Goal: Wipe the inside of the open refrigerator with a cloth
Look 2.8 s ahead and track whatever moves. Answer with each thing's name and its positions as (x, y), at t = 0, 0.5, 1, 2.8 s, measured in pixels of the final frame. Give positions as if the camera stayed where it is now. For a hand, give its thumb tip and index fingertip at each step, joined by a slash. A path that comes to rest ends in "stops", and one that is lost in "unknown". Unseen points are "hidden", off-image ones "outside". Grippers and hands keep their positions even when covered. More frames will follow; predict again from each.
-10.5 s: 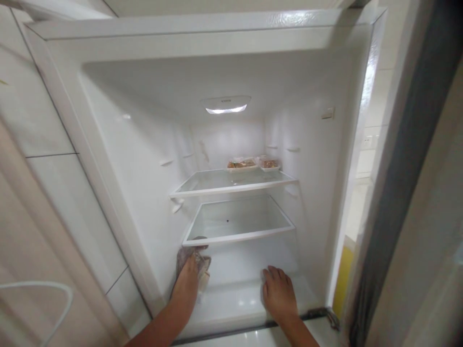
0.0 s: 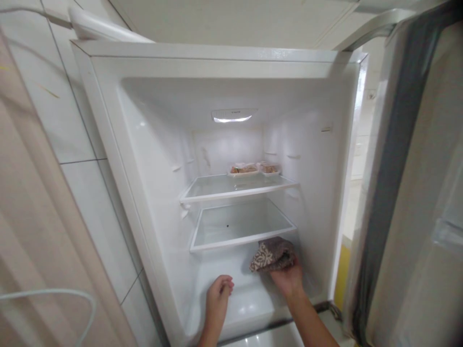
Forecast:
brown patterned cloth: (273, 254) (248, 233) (229, 240) hidden
right hand: (287, 250)/(278, 246) (257, 230)/(248, 225) (240, 233)/(233, 228) unknown

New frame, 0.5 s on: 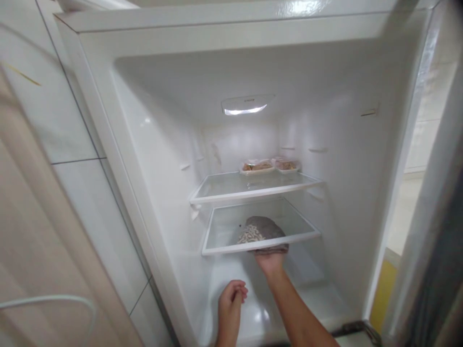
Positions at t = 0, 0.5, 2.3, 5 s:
brown patterned cloth: (263, 235) (242, 243) hidden (241, 220)
left hand: (244, 288)/(245, 288) (244, 289)/(245, 291) (239, 286)/(241, 289) (215, 251)/(219, 270)
right hand: (274, 233)/(263, 226) (255, 236)/(247, 230) unknown

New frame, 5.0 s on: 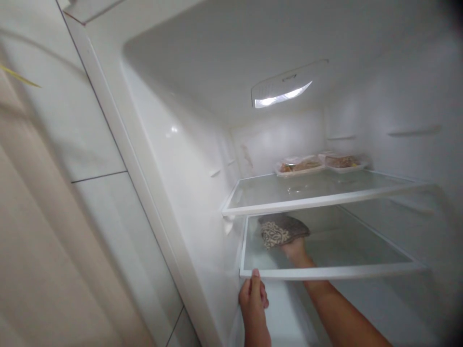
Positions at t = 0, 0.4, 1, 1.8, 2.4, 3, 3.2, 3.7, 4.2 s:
brown patterned cloth: (282, 230) (335, 255) outside (312, 247) (291, 242) (304, 222) (308, 217) (264, 227) hidden
left hand: (254, 271)/(260, 294) (255, 268)/(260, 291) (262, 270)/(261, 284) (260, 269)/(262, 282) stops

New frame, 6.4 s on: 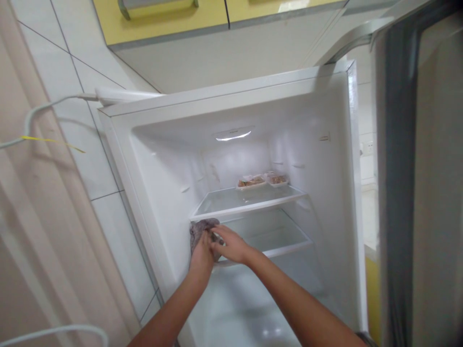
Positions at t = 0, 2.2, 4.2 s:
brown patterned cloth: (203, 237) (204, 219) hidden
left hand: (213, 250)/(221, 238) (216, 234)/(218, 224) unknown
right hand: (214, 244)/(210, 232) (289, 263)/(282, 247) (288, 262)/(281, 246)

